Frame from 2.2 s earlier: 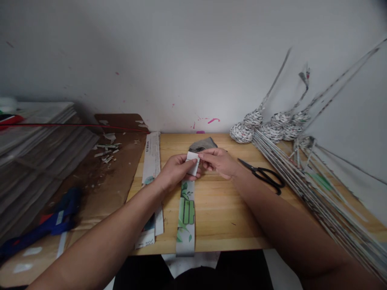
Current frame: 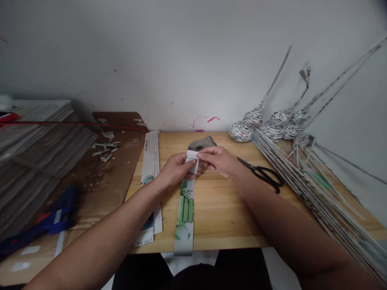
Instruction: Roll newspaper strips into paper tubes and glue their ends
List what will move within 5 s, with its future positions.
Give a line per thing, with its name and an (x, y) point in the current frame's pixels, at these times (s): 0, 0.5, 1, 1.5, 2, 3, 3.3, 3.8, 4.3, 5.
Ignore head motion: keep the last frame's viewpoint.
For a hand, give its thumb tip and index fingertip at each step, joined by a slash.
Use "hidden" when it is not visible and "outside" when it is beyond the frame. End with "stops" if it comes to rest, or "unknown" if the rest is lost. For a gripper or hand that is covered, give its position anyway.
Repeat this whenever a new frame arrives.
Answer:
left hand: (201, 161)/(202, 161) (201, 160)/(201, 161) (201, 161)/(201, 161) (198, 159)/(198, 158) (199, 160)/(196, 151) (201, 161)/(200, 156) (202, 162)/(200, 155) (201, 162)/(200, 156) (201, 162)/(199, 158) (202, 161)/(200, 162)

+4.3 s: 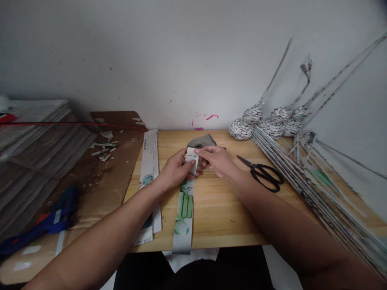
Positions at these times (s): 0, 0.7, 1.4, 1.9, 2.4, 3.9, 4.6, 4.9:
left hand: (199, 161)/(198, 156) (201, 160)/(199, 160) (202, 163)/(201, 164) stops
right hand: (194, 149)/(197, 156) (193, 149)/(200, 157) (195, 147)/(201, 156) (193, 153)/(192, 157) (194, 152)/(194, 156) (208, 142)/(205, 139) (194, 153)/(197, 157) (197, 148)/(198, 158)

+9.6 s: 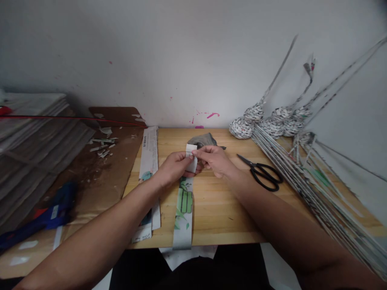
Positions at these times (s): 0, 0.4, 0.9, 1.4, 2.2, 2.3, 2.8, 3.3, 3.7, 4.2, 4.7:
left hand: (199, 155)/(201, 162) (198, 156)/(200, 162) (198, 157)/(201, 163) (198, 156)/(203, 164) (198, 156)/(202, 162) (199, 156)/(203, 163) (203, 164)/(203, 161) (201, 158)/(200, 159) (201, 158)/(198, 160) (201, 157)/(201, 159) (203, 160)/(205, 165)
right hand: (191, 151)/(198, 155) (193, 151)/(195, 154) (194, 151)/(196, 157) (194, 150)/(198, 159) (192, 150)/(195, 155) (193, 150)/(196, 154) (191, 151)/(199, 155) (192, 151)/(200, 156) (191, 151)/(199, 156) (194, 144)/(194, 153) (191, 151)/(195, 155)

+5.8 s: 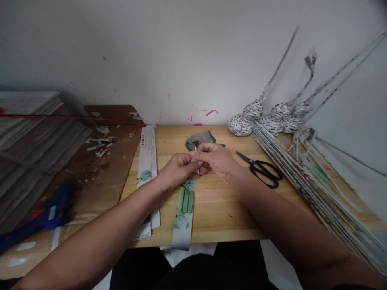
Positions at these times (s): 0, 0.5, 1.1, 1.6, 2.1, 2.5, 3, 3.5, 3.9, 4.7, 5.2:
left hand: (207, 162)/(207, 168) (208, 163)/(209, 169) (207, 163)/(211, 168) (209, 166)/(209, 173) (208, 165)/(209, 172) (208, 165)/(210, 173) (207, 165)/(209, 173) (211, 167)/(210, 176) stops

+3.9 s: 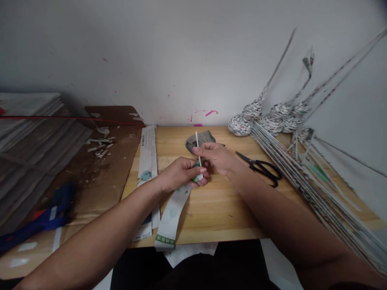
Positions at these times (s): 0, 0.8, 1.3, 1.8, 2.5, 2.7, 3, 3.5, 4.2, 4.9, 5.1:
right hand: (194, 147)/(200, 154) (195, 149)/(194, 155) (194, 149)/(198, 155) (195, 146)/(198, 153) (195, 148)/(199, 154) (194, 151)/(197, 156) (194, 152)/(194, 157) (194, 149)/(200, 154) (196, 148)/(198, 155) (193, 152)/(197, 158) (200, 140)/(198, 145)

